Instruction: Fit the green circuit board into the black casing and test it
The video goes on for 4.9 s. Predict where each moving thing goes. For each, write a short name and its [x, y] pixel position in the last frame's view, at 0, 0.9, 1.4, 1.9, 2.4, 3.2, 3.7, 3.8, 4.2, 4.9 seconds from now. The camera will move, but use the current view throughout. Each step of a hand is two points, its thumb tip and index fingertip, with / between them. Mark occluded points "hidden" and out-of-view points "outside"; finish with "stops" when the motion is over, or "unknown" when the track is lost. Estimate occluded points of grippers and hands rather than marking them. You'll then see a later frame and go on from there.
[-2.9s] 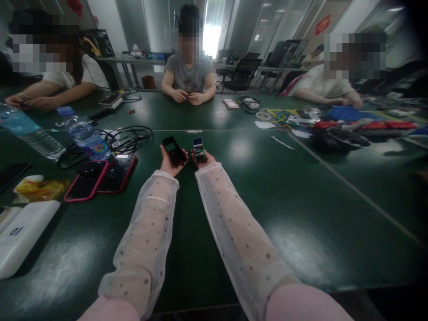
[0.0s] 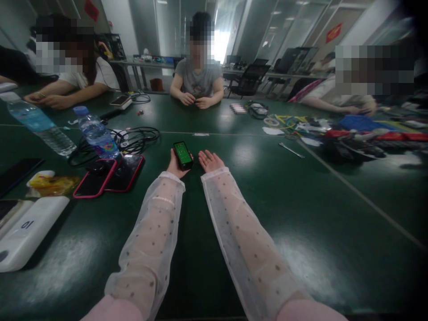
black plastic casing: [183, 157] [193, 156] [202, 153] [203, 150] [192, 145] [186, 155] stops
green circuit board: [183, 153] [198, 155] [201, 154] [204, 154] [206, 154] [207, 155] [203, 148] [203, 147] [192, 149] [188, 148]
left hand: [174, 148]/[187, 150] [190, 148]/[195, 153] [211, 152]/[201, 154] [211, 152]/[198, 148] [191, 140]/[194, 143] [176, 147]/[192, 151] [177, 147]/[196, 151] stops

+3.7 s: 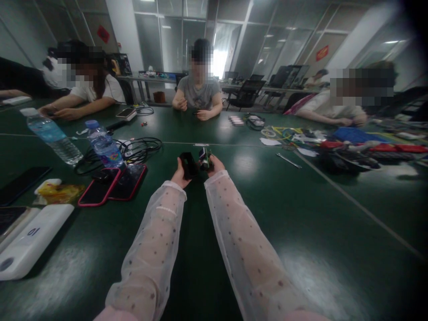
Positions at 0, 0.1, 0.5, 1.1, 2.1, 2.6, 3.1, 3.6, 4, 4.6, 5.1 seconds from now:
black plastic casing: [188, 165] [189, 166] [187, 167] [186, 166] [192, 167] [197, 167] [200, 163] stops
green circuit board: [204, 159] [203, 158] [193, 159] [189, 158] [195, 165] hidden hidden hidden hidden hidden hidden
left hand: [179, 157]/[196, 161] [179, 157]/[196, 161] [181, 156]/[197, 159] [181, 157]/[194, 160] [187, 157]/[193, 162] [197, 161]/[195, 165] [208, 161]/[199, 162] stops

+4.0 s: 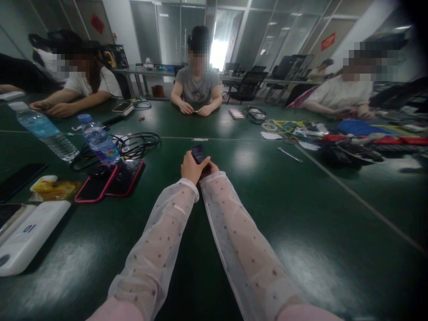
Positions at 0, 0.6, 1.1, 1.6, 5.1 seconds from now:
black plastic casing: [199, 156] [198, 156] [199, 154] hidden [183, 161]
green circuit board: hidden hidden hidden [202, 155] [188, 154]
right hand: [204, 158]/[201, 158] [205, 157]/[201, 157] [205, 158]/[201, 156] [207, 158]/[204, 154] [185, 160]/[190, 153]

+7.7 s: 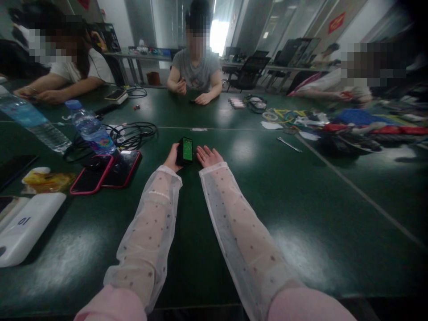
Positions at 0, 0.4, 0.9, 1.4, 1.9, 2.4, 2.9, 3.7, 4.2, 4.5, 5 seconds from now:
black plastic casing: [185, 152] [193, 152] [203, 146] [197, 138] [183, 149] [185, 150] [186, 149] [185, 149] [188, 149] [187, 150] [188, 153]
green circuit board: [188, 150] [194, 150] [200, 150] [206, 151] [208, 149] [208, 149] [207, 149] [206, 150] [208, 143] [199, 142] [196, 142]
left hand: [180, 142]/[191, 146] [195, 148]/[194, 150] [212, 151]/[200, 141] [195, 137]/[196, 138] [177, 143]/[190, 145] [179, 142]/[191, 145] [179, 141]/[191, 146] [177, 144]/[192, 146] [178, 145]/[192, 146] [179, 143]/[192, 144] [183, 143]/[196, 145]

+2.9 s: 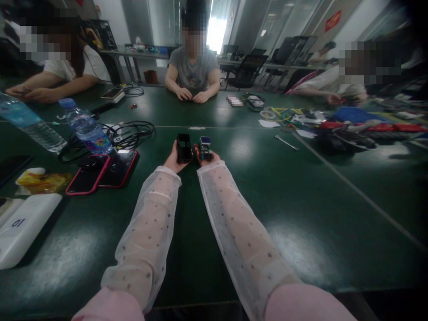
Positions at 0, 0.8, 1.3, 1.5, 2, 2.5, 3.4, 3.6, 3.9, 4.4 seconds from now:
black plastic casing: [184, 148] [183, 148] [186, 148] [184, 149] [186, 152] [184, 151] [184, 151] [185, 151] [191, 148] [200, 145]
green circuit board: [205, 148] [204, 149] [206, 142] [197, 141] [194, 141] [185, 147] [186, 148] [189, 147] hidden hidden
left hand: [177, 140]/[189, 144] [175, 143]/[190, 145] [175, 144]/[190, 145] [176, 142]/[190, 143] [181, 142]/[194, 144] [177, 143]/[190, 145] [179, 143]/[189, 146] [183, 145]/[189, 146] [192, 144]/[189, 148] [211, 150]/[199, 148]
right hand: [206, 149]/[200, 143] [206, 148]/[199, 144] [209, 139]/[206, 136] [200, 138]/[203, 132] [194, 139]/[197, 133] [204, 134]/[200, 137] [209, 147]/[203, 145] [209, 147]/[203, 145] [207, 146]/[201, 144] [204, 147]/[198, 144]

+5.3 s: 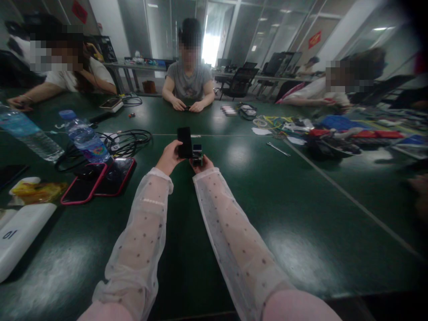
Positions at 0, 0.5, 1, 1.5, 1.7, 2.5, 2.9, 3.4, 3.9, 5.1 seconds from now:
black plastic casing: [185, 143] [178, 156] stops
green circuit board: [197, 155] [198, 155] [199, 155] [199, 155] [200, 154] [199, 154] [199, 155] [198, 155] [198, 155] [184, 149]
left hand: [183, 141]/[184, 140] [171, 150]/[183, 152] [172, 149]/[182, 152] [172, 149]/[183, 152] [171, 150]/[184, 152] [169, 151]/[184, 151] [166, 149]/[183, 153] [166, 149]/[183, 153] [167, 149]/[184, 154] [171, 148]/[188, 151]
right hand: [202, 154]/[197, 151] [203, 155]/[197, 150] [203, 155]/[197, 150] [202, 154]/[196, 150] [201, 155]/[195, 150] [201, 155]/[195, 151] [200, 155]/[195, 151] [200, 154]/[195, 151] [200, 154]/[195, 151] [180, 152]/[183, 140]

